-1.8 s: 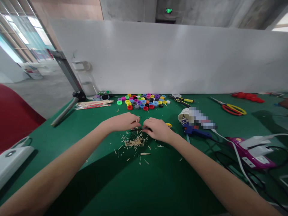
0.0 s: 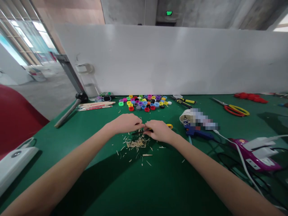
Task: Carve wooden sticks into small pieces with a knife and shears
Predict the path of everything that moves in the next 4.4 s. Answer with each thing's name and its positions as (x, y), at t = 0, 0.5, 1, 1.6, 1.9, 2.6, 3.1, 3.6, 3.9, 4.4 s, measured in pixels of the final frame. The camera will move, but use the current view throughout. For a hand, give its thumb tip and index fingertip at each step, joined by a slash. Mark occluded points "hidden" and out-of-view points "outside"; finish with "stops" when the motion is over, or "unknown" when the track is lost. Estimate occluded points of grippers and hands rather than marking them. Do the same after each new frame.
left hand: (144, 125)/(133, 129) (139, 120)/(129, 128) (143, 125)/(134, 130) (144, 129)/(138, 134) (145, 120)/(133, 126) (143, 126)/(132, 128) (143, 127)/(133, 129) (142, 125)/(131, 125) (143, 125)/(131, 126) (144, 126)/(131, 129)

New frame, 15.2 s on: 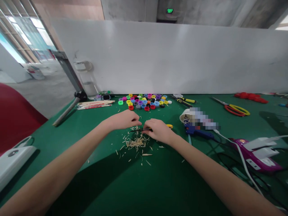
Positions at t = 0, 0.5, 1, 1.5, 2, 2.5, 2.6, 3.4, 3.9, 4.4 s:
left hand: (142, 124)/(131, 126) (140, 124)/(131, 126) (140, 125)/(132, 128) (139, 124)/(129, 126) (140, 124)/(132, 129) (140, 123)/(129, 125) (140, 123)/(129, 125) (142, 125)/(134, 129) (148, 128)/(140, 132) (142, 121)/(128, 123)
right hand: (143, 132)/(146, 131) (143, 134)/(146, 133) (142, 132)/(146, 131) (143, 133)/(146, 132) (142, 134)/(144, 132) (147, 135)/(146, 138) (147, 134)/(147, 136) (146, 132)/(145, 132) stops

